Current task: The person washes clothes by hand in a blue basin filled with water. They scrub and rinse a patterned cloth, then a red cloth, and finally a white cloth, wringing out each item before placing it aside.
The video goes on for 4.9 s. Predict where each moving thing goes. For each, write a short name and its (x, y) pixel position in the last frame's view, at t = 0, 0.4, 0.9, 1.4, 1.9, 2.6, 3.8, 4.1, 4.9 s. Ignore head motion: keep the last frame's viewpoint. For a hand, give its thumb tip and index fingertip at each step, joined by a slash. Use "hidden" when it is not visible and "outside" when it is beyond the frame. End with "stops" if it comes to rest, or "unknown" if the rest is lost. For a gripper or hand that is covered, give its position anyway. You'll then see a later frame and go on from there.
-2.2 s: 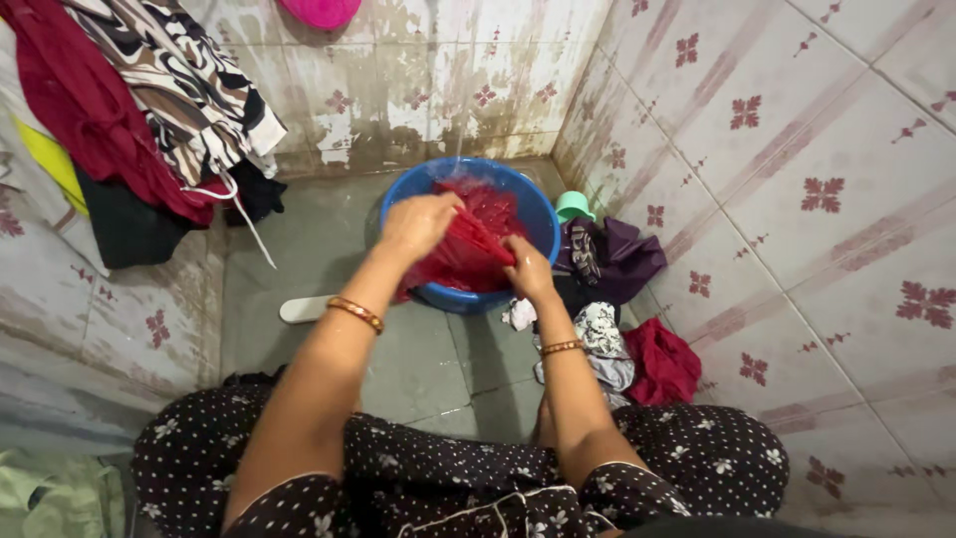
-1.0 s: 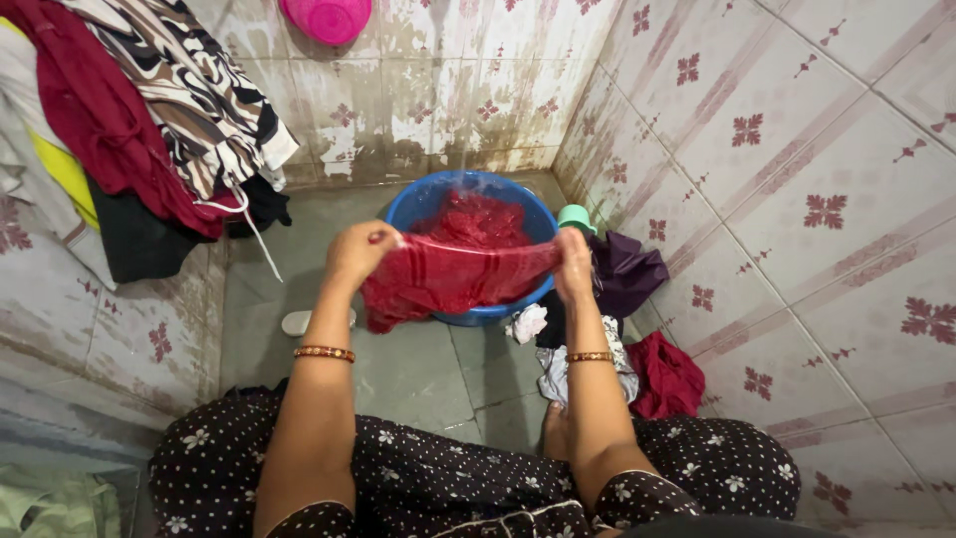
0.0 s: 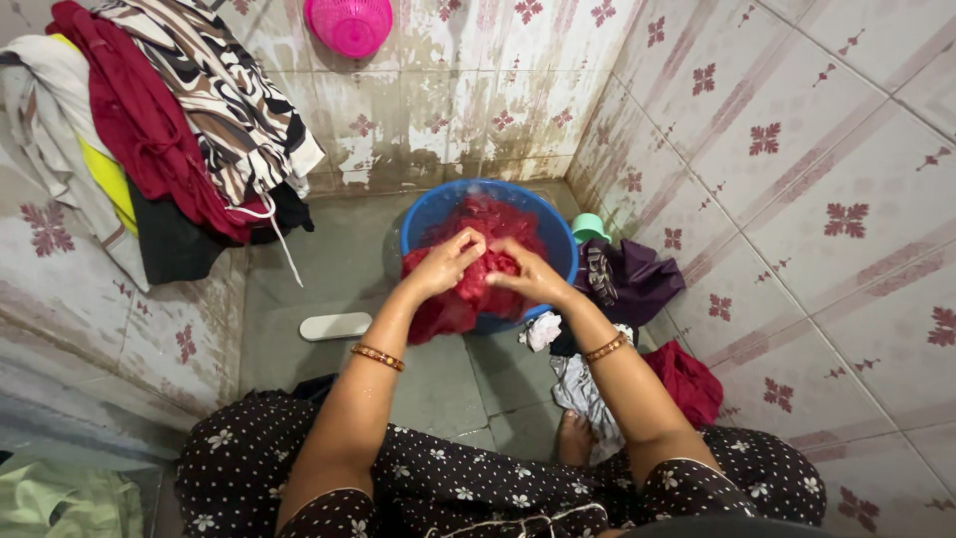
long wet red cloth: (472, 276) (477, 286) (506, 255) (508, 250) (507, 258) (499, 251) (503, 253) (506, 248) (490, 242)
left hand: (480, 246)/(479, 248) (486, 234)/(491, 240) (503, 290)/(497, 290) (422, 216)/(419, 216) (449, 227)/(442, 226) (490, 263)/(480, 244) (460, 220)/(461, 218) (507, 176)/(486, 153) (486, 289)/(495, 265)
right hand: (500, 265)/(501, 256) (496, 257)/(498, 236) (615, 149)/(617, 161) (617, 220)/(619, 217) (576, 240)/(577, 227) (541, 208)/(532, 217) (535, 208)/(530, 204) (510, 152)/(505, 139) (514, 277)/(510, 265)

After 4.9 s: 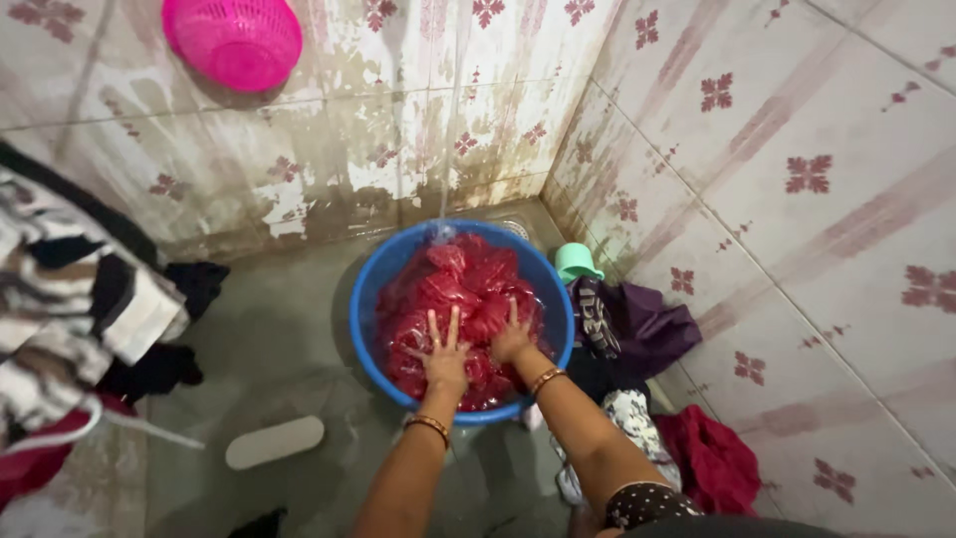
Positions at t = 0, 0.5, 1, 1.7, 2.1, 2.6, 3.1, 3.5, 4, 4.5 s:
long wet red cloth: (460, 311) (463, 322) (460, 328) (470, 330) (459, 324) (451, 340) (450, 315) (456, 329) (477, 328) (494, 321)
left hand: (462, 376)/(469, 342) (455, 380)/(464, 353) (455, 371)/(462, 337) (453, 350)/(445, 299) (498, 382)/(496, 337) (462, 379)/(462, 363) (466, 380)/(466, 350) (463, 424)/(457, 398) (534, 312)/(526, 298) (480, 329)/(472, 307)
right hand: (495, 350)/(488, 333) (490, 363)/(481, 358) (459, 315)/(452, 297) (532, 252)/(525, 251) (516, 330)/(515, 310) (492, 383)/(489, 372) (506, 355)/(502, 339) (491, 408)/(488, 398) (588, 209)/(582, 198) unknown

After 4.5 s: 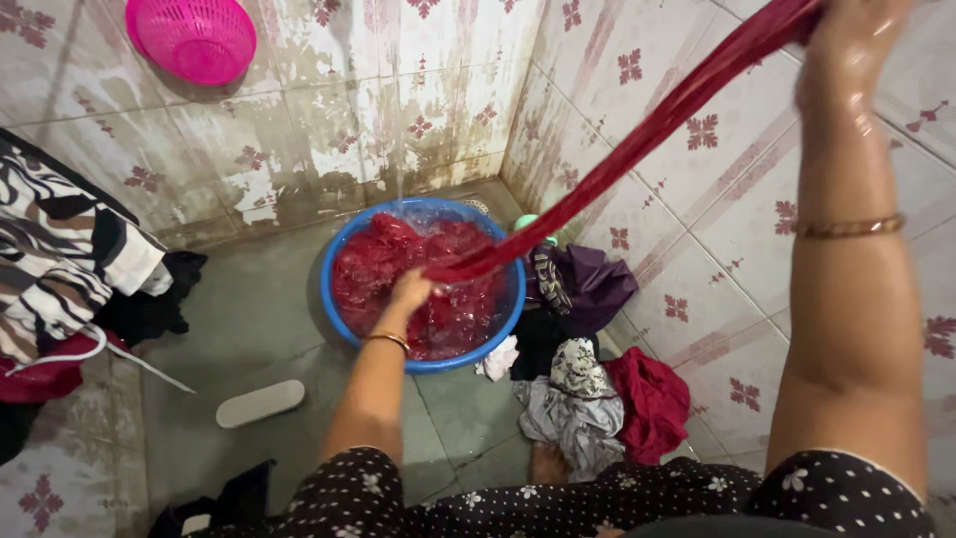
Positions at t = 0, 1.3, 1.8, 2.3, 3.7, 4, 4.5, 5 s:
long wet red cloth: (448, 272) (464, 262) (439, 248) (417, 235) (403, 240) (421, 253) (429, 269) (417, 274)
left hand: (436, 279)/(429, 262) (453, 306)/(437, 280) (341, 97)/(325, 71) (443, 1)/outside (436, 14)/outside (431, 64)/(421, 58) (426, 336)/(427, 324) (397, 296)/(398, 292)

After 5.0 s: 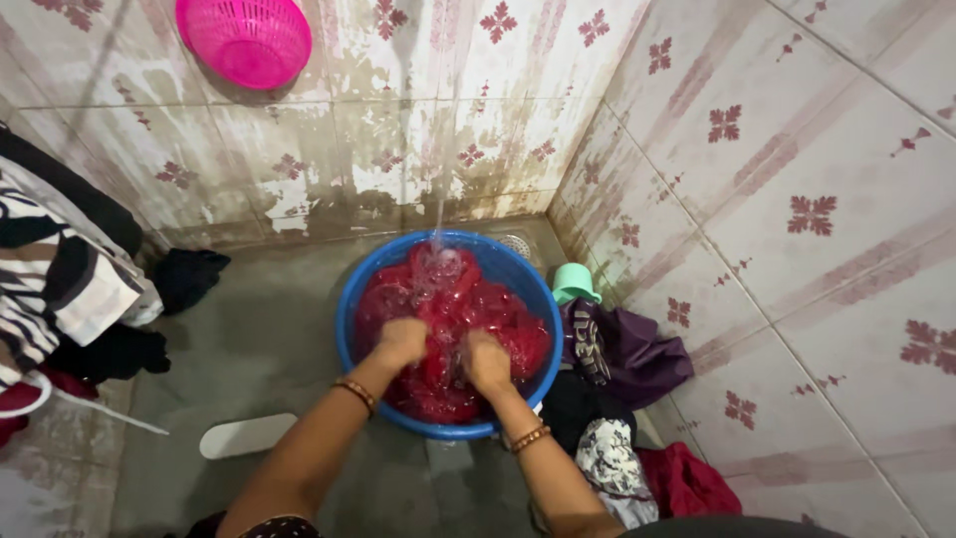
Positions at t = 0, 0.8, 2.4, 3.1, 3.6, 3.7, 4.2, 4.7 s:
long wet red cloth: (448, 326) (422, 374) (485, 299) (462, 330) (488, 355) (494, 358) (496, 375) (525, 395)
left hand: (423, 349)/(424, 343) (318, 257)/(315, 222) (433, 377)/(421, 327) (425, 369)/(421, 342) (516, 380)/(498, 298) (515, 390)/(495, 311) (516, 411)/(492, 348) (470, 410)/(478, 356)
right hand: (456, 368)/(464, 342) (355, 403)/(365, 326) unknown

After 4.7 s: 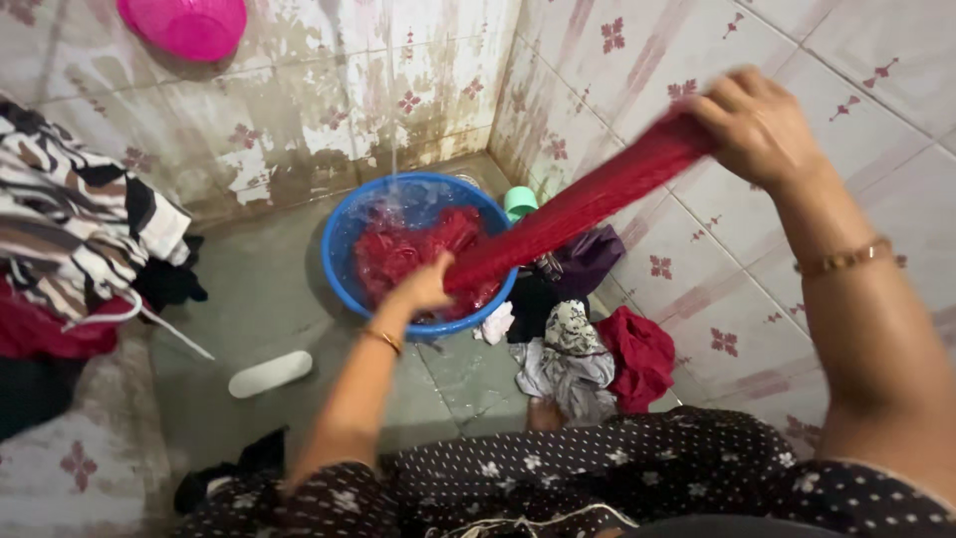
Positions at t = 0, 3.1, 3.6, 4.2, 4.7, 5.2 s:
long wet red cloth: (485, 262) (431, 149) (376, 157) (402, 172) (426, 182) (432, 258)
left hand: (449, 299)/(448, 258) (384, 52)/(393, 25) unknown
right hand: (704, 128)/(686, 110) (620, 226)/(607, 211) (374, 230)/(368, 216) (463, 63)/(469, 42) (442, 78)/(432, 51) (448, 278)/(439, 263)

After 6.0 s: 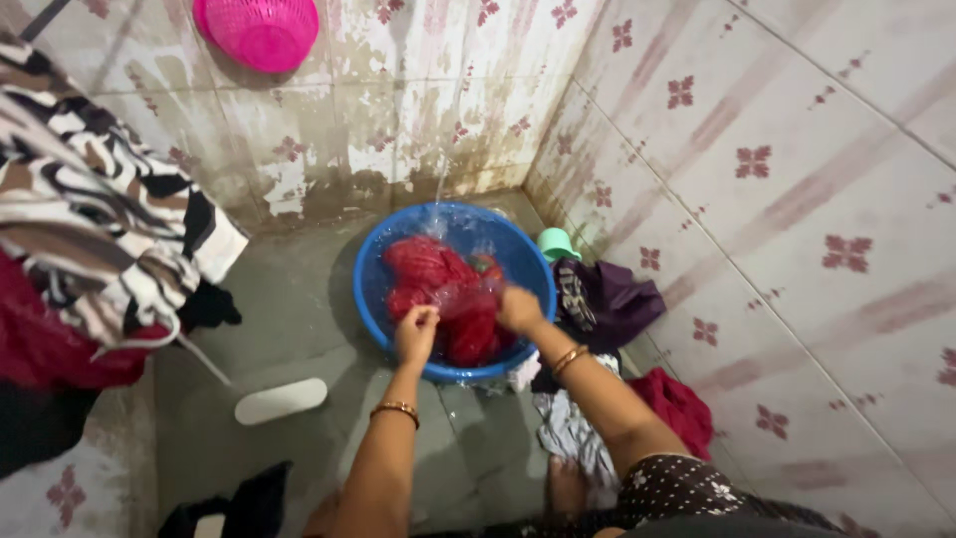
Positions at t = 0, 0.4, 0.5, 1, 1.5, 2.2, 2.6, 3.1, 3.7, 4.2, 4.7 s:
long wet red cloth: (448, 296) (439, 322) (440, 322) (448, 344) (434, 349) (433, 351) (466, 346) (491, 358) (453, 359) (451, 356) (469, 365)
left hand: (439, 311)/(441, 315) (417, 332)/(493, 325) (411, 332)/(470, 311) (399, 353)/(436, 311) (412, 319)/(438, 321) (397, 343)/(448, 314) (469, 338)/(490, 314) (519, 370)/(526, 356) (431, 298)/(465, 301) (443, 302)/(475, 320) (420, 328)/(489, 310)
right hand: (499, 313)/(497, 297) (486, 318)/(476, 295) (483, 351)/(473, 329) (463, 397)/(481, 372) (480, 411)/(451, 394) (457, 410)/(473, 384) (531, 338)/(528, 334) (468, 369)/(464, 366) (476, 375)/(475, 361) (476, 439)/(441, 470) (486, 478)/(460, 480)

